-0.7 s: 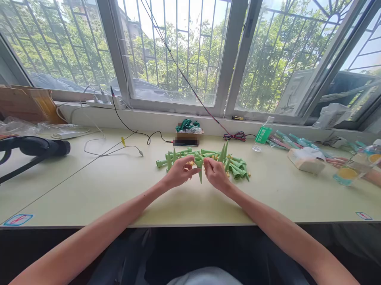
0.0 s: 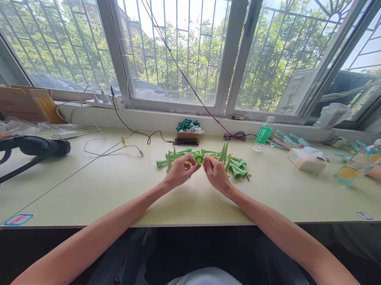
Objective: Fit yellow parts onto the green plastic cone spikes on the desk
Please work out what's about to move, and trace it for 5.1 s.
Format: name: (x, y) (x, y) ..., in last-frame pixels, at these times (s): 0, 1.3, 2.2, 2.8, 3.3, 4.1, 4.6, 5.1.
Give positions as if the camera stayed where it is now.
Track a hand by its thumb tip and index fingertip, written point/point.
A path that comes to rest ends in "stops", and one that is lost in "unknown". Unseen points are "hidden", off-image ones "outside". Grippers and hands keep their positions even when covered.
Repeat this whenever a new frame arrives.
green plastic cone spike: (199, 160) (199, 162) (202, 160) (202, 157) (199, 161) (200, 169) (200, 166) (199, 161)
left hand: (203, 167)/(195, 167) (201, 164)/(200, 165) (201, 166)/(203, 161) (201, 160)/(197, 173) (198, 157)/(200, 174) (203, 169)/(197, 170) (202, 168)/(202, 165) (204, 168)/(198, 173)

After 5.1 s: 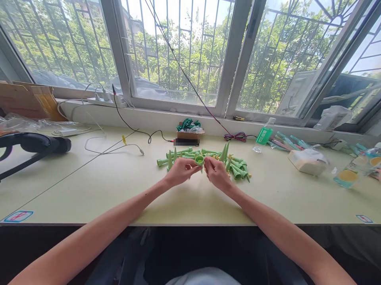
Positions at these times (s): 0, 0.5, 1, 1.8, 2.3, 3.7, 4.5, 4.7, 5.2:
green plastic cone spike: (199, 161) (200, 157) (197, 160) (200, 164) (200, 163) (201, 166) (199, 165) (200, 166) (202, 169)
left hand: (204, 168)/(198, 173) (202, 161)/(204, 169) (196, 155)/(201, 172) (199, 158)/(202, 171) (204, 172)/(203, 173) (204, 172)/(199, 176) (204, 170)/(200, 175) (204, 171)/(199, 176) (203, 173)/(204, 174)
right hand: (205, 158)/(207, 169) (205, 158)/(207, 169) (203, 161)/(205, 171) (205, 159)/(208, 170) (204, 160)/(209, 172) (203, 160)/(209, 177) (202, 162)/(207, 174) (202, 161)/(208, 175) (202, 163)/(210, 178)

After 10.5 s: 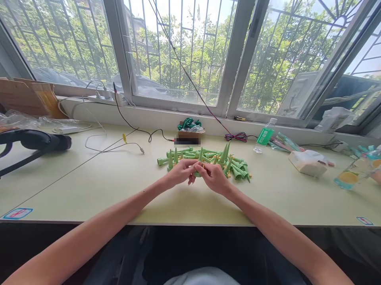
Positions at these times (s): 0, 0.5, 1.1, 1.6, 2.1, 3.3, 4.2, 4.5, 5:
green plastic cone spike: (199, 164) (199, 164) (199, 164) (200, 162) (201, 162) (196, 161) (195, 168) stops
left hand: (202, 164)/(201, 174) (203, 165)/(201, 174) (203, 165)/(199, 175) (203, 163)/(197, 173) (203, 165)/(199, 176) (201, 161)/(197, 167) (200, 168)/(193, 170) (200, 161)/(196, 165) (192, 160)/(193, 164)
right hand: (197, 167)/(205, 177) (197, 167)/(204, 178) (197, 168)/(202, 178) (194, 170)/(205, 178) (194, 172)/(203, 180) (196, 167)/(208, 178) (206, 164)/(204, 163) (207, 170)/(205, 165) (207, 172)/(205, 167)

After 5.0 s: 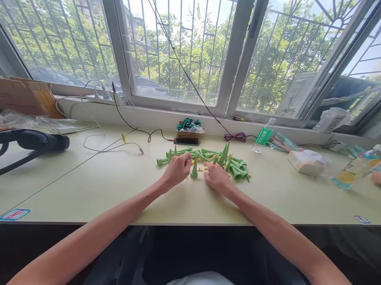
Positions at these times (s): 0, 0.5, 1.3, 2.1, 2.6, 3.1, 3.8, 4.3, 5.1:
green plastic cone spike: (195, 169) (195, 169) (195, 169) (195, 169) (195, 169) (195, 169) (194, 167) (194, 164) (192, 161)
left hand: (192, 160)/(192, 164) (187, 170)/(186, 176) (188, 168)/(190, 171) (198, 165)/(199, 163) (199, 166)/(201, 161) (194, 161)/(194, 150) (197, 171)/(199, 164) (197, 167)/(199, 161) (197, 164)/(197, 159)
right hand: (206, 172)/(204, 167) (205, 172)/(202, 172) (204, 169)/(202, 170) (198, 170)/(195, 164) (198, 168)/(197, 166) (203, 163)/(200, 163) (203, 164)/(202, 166) (205, 162)/(203, 162) (206, 161)/(205, 164)

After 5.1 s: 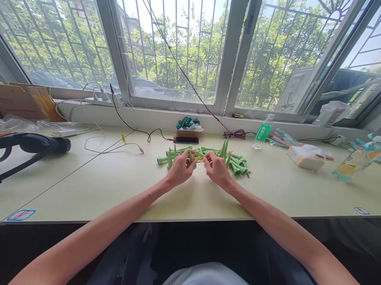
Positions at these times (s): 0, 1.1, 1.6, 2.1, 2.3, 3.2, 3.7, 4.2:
right hand: (205, 159)/(204, 162) (199, 163)/(199, 166) (197, 164)/(198, 165) (198, 162)/(199, 164) (198, 161)/(199, 166) (198, 161)/(201, 168) (198, 162)/(201, 168) (200, 159)/(203, 170)

